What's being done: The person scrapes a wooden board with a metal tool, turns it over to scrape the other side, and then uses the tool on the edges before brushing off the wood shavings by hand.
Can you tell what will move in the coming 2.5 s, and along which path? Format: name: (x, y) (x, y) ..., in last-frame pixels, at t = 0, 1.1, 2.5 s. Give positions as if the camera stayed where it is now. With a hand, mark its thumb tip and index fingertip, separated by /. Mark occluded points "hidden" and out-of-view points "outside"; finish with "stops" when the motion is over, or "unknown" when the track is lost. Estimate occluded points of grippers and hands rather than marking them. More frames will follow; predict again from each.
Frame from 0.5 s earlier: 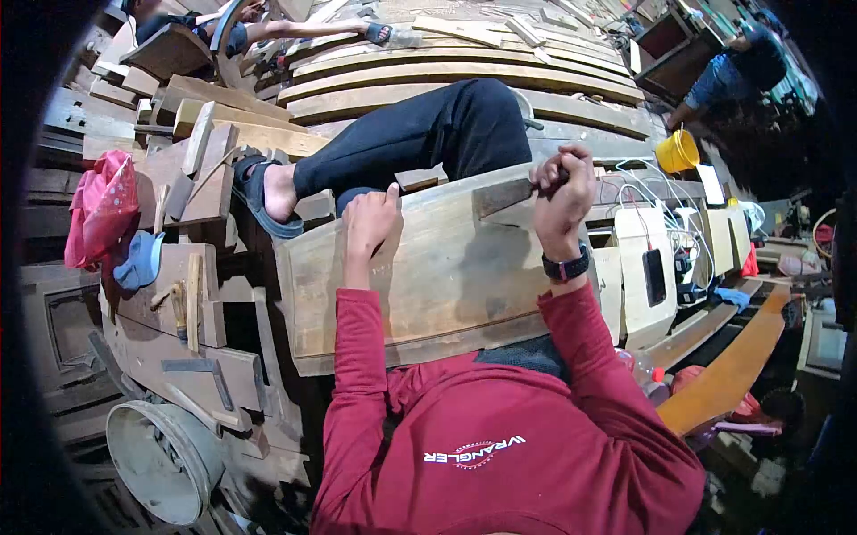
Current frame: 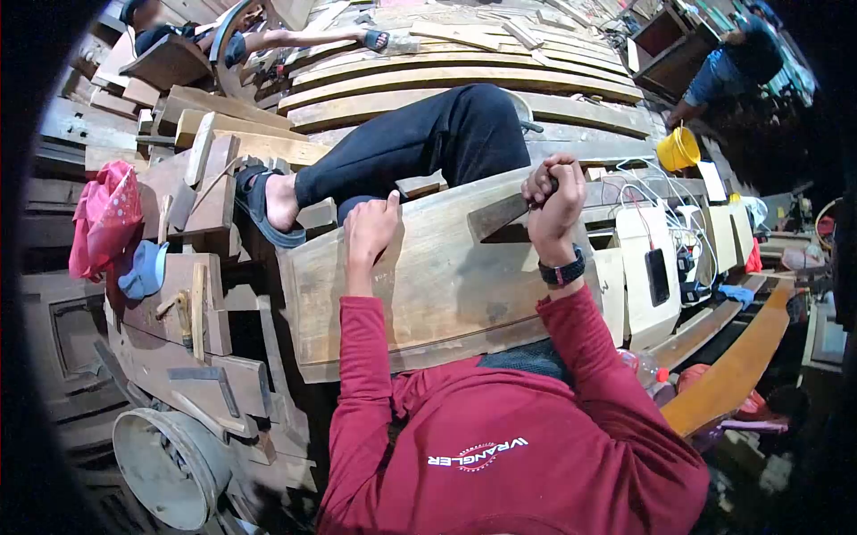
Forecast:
metal scraper: (506, 211) (498, 216) (480, 294)
right hand: (553, 164)/(547, 160) (537, 162)/(526, 161) (522, 316)/(502, 300)

